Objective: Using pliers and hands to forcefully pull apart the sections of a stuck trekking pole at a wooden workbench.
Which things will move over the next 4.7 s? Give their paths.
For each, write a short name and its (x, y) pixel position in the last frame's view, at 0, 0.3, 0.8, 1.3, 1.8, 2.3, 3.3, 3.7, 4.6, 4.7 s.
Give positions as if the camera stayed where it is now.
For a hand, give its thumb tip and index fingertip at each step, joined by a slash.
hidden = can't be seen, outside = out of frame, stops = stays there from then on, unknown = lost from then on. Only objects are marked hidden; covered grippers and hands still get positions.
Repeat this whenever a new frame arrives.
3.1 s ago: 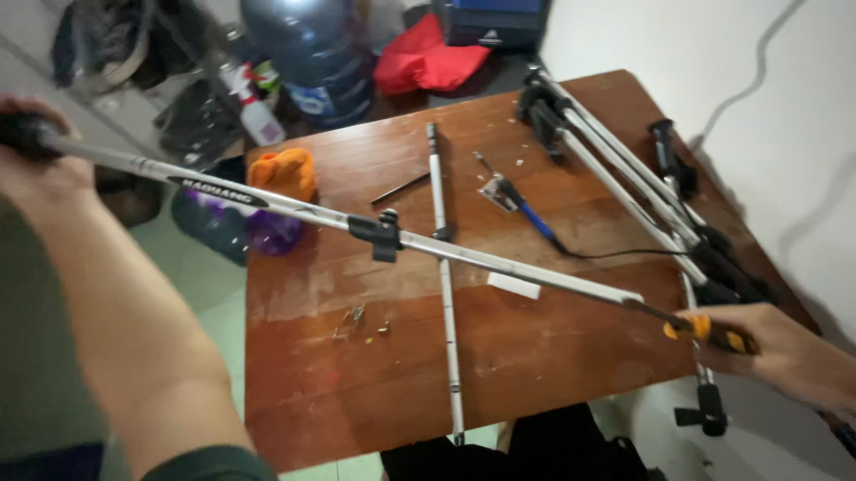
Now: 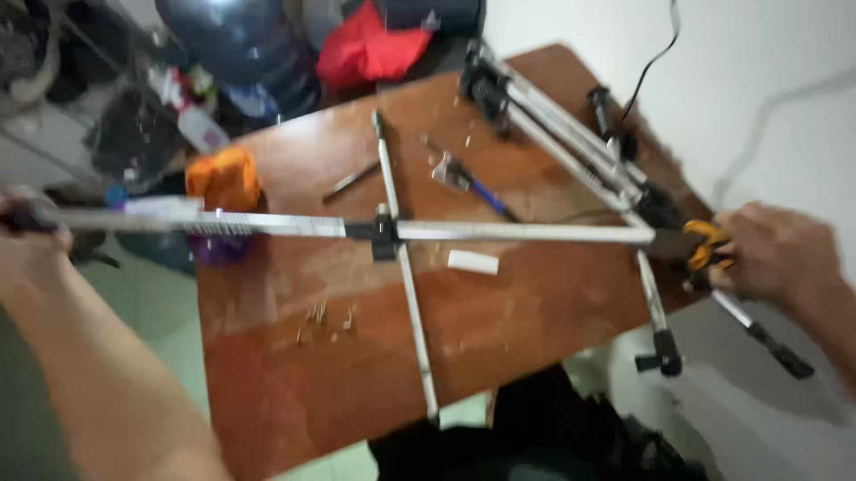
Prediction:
silver trekking pole with black grip: (364, 230) (361, 241) (365, 201) (351, 202) (305, 220) (321, 159) (316, 220) (342, 202) (339, 208) (312, 184)
yellow and black pliers: (704, 246) (697, 267) (666, 198) (670, 203) (665, 202) (696, 111) (672, 200) (723, 169) (679, 185) (666, 158)
left hand: (5, 184)/(12, 207) outside (27, 202)/(52, 221) outside outside outside outside outside outside outside
right hand: (732, 263)/(734, 227) (696, 280)/(712, 271) (690, 210)/(687, 187) (695, 220)/(674, 194) (679, 228)/(663, 207) (700, 163)/(724, 139) (701, 227)/(698, 203) (729, 190)/(722, 157) (689, 176)/(699, 158) (688, 193)/(691, 164)

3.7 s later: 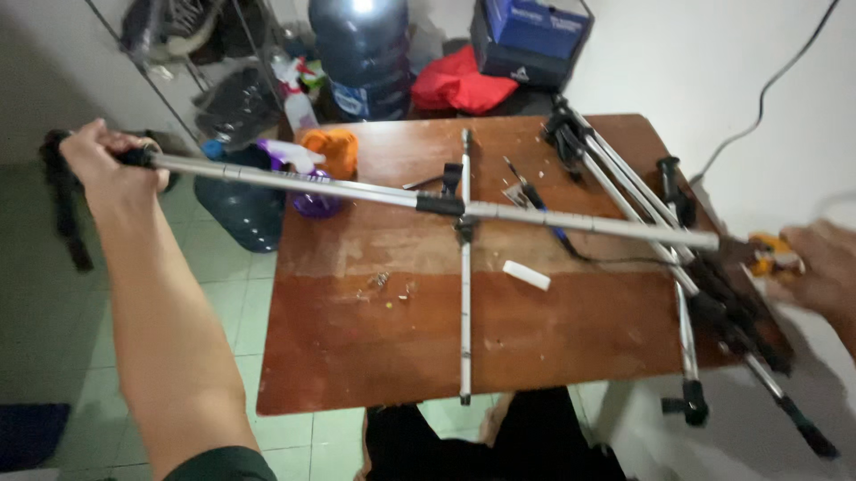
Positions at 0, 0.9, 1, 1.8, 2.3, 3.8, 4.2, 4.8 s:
silver trekking pole with black grip: (425, 202) (419, 208) (410, 179) (377, 201) hidden (365, 220) (372, 203) (400, 231)
yellow and black pliers: (768, 254) (725, 260) (716, 236) (672, 225) (618, 201) (681, 255) (697, 253) (718, 275)
left hand: (97, 131)/(96, 147) (87, 118)/(107, 139) (57, 102)/(91, 122) (31, 171)/(52, 188) unknown
right hand: (771, 274)/(768, 244) (736, 254)/(748, 239) (732, 269)/(738, 245) (675, 244)/(688, 223) (629, 209)/(635, 198) (689, 270)/(697, 247) (707, 272)/(713, 243) (722, 264)/(748, 259)

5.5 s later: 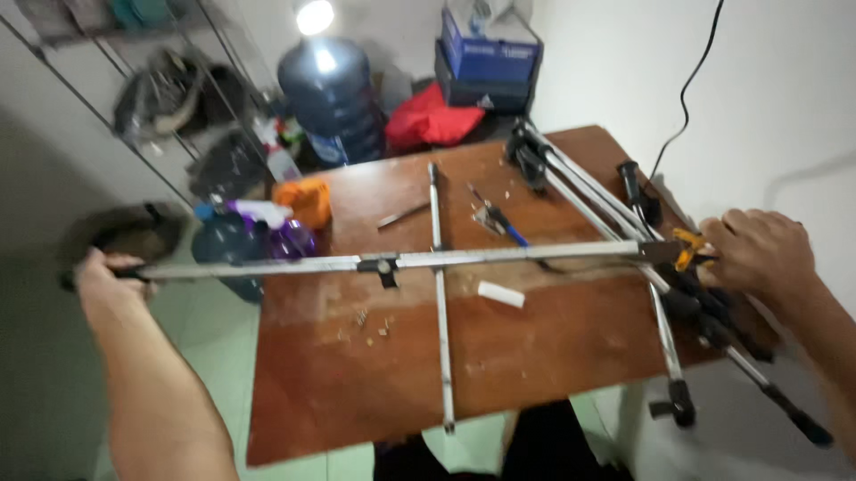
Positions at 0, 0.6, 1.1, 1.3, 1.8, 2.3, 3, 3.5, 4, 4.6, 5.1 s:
silver trekking pole with black grip: (368, 263) (333, 305) (347, 313) (329, 307) (324, 315) (288, 323) (96, 347) outside (15, 221) (16, 153) (96, 163)
yellow and black pliers: (689, 250) (612, 253) (620, 279) (619, 280) (630, 268) (610, 373) (247, 393) (118, 399) (151, 339) (318, 291) (347, 281)
left hand: (91, 260)/(109, 270) (111, 322)/(129, 318) (76, 268)/(86, 275) (60, 238)/(73, 256) (95, 255)/(105, 255) (74, 254)/(103, 254) (60, 340)/(99, 320) outside (24, 199)/(10, 199) outside/(14, 128) (93, 143)/(101, 134)
right hand: (711, 250)/(715, 231) (633, 261)/(631, 246) (651, 281)/(635, 267) (660, 292)/(638, 274) (662, 276)/(649, 256) (631, 395)/(620, 358) (236, 439)/(251, 427) (94, 453)/(124, 437) (120, 377)/(144, 393) (323, 299)/(320, 321) (338, 302)/(368, 309)

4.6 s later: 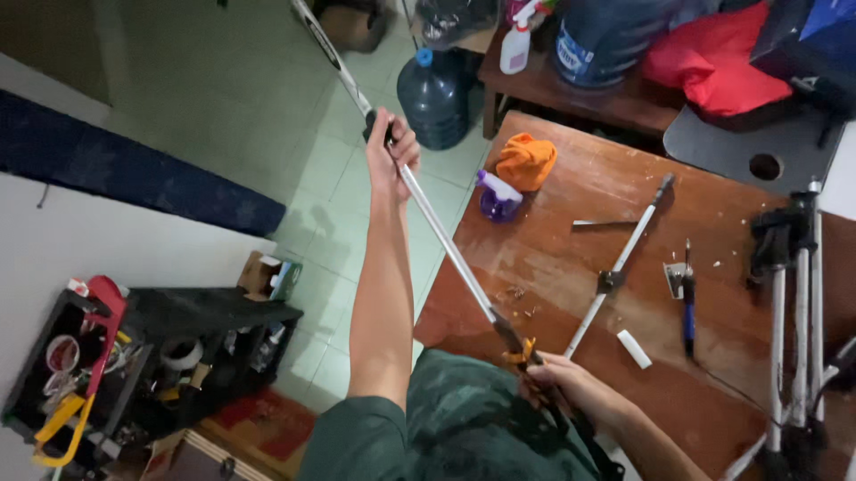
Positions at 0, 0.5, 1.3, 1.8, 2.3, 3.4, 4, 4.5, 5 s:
silver trekking pole with black grip: (388, 144) (421, 146) (428, 126) (438, 115) (452, 134) (424, 161) (444, 124) (430, 125) (421, 122)
yellow and black pliers: (524, 355) (545, 363) (538, 364) (538, 364) (540, 366) (537, 354) (554, 372) (539, 367) (532, 366)
left hand: (382, 109)/(392, 123) (426, 128)/(432, 117) (448, 103)/(430, 97) (458, 108)/(441, 93) (471, 108)/(460, 120) (433, 148)/(427, 151) (455, 106)/(445, 108) (439, 108)/(426, 120) (431, 106)/(424, 105)
right hand: (527, 372)/(516, 371) (535, 383)/(548, 392) (525, 379)/(540, 390) (526, 380)/(540, 389) (526, 392)/(524, 387) (532, 381)/(551, 372) (541, 390)/(521, 377) (539, 394)/(518, 367) (528, 388)/(515, 370)

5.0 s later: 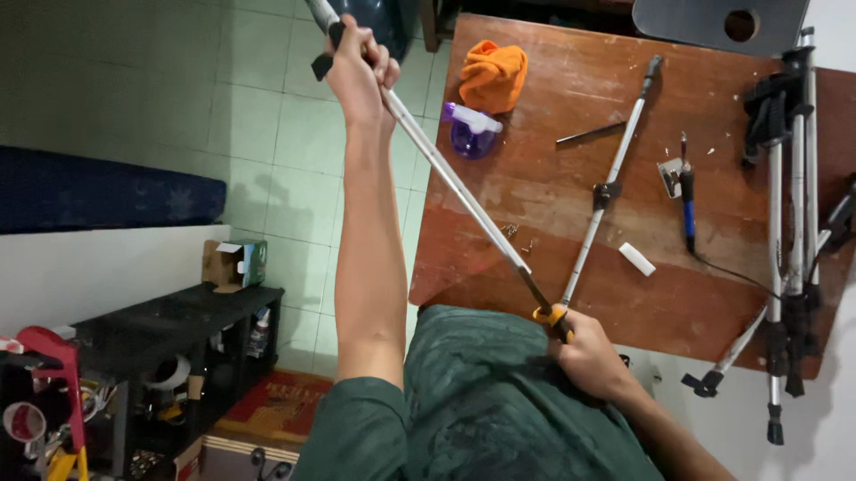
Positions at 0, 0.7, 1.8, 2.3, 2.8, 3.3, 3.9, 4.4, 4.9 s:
silver trekking pole with black grip: (356, 56) (375, 89) (379, 47) (384, 60) (374, 47) (389, 72) (390, 85) (378, 110) (372, 135)
yellow and black pliers: (551, 317) (568, 291) (574, 295) (593, 332) (588, 296) (596, 330) (610, 339) (639, 349) (619, 341)
left hand: (364, 29)/(355, 30) (371, 62)/(374, 68) (381, 22)/(376, 39) (391, 36)/(379, 34) (375, 20)/(368, 24) (397, 51)/(384, 45) (395, 63)/(395, 80) (384, 87)/(375, 91) (376, 116)/(369, 117)
right hand: (552, 342)/(533, 325) (572, 302)/(582, 300) (580, 314)/(583, 310) (600, 375)/(575, 359) (583, 306)/(605, 305) (602, 378)/(598, 365) (621, 365)/(605, 339) (644, 379)/(660, 353) (625, 379)/(610, 372)

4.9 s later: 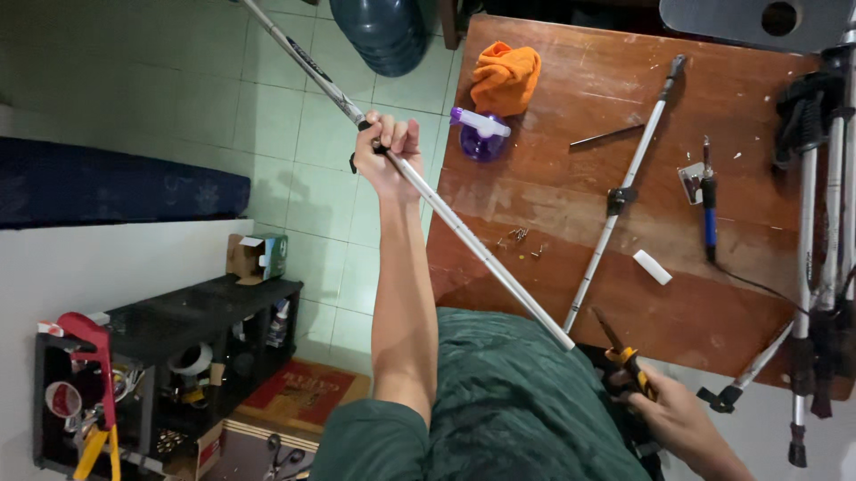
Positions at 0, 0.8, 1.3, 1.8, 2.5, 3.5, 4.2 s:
silver trekking pole with black grip: (379, 144) (390, 148) (388, 147) (393, 142) (398, 145) (382, 94) (373, 114)
yellow and black pliers: (625, 357) (619, 398) (619, 405) (633, 407) (621, 383) (625, 311) (611, 354)
left hand: (382, 126)/(375, 127) (395, 132)/(390, 134) (392, 132)/(386, 131) (397, 127)/(390, 128) (403, 126)/(393, 125) (377, 62)/(374, 70) (372, 93)/(363, 95)
right hand: (628, 396)/(613, 388) (630, 441)/(617, 444) (639, 449)/(614, 444) (668, 467)/(656, 456) (643, 432)/(645, 422) (641, 328)/(645, 316) (622, 398)/(580, 373)

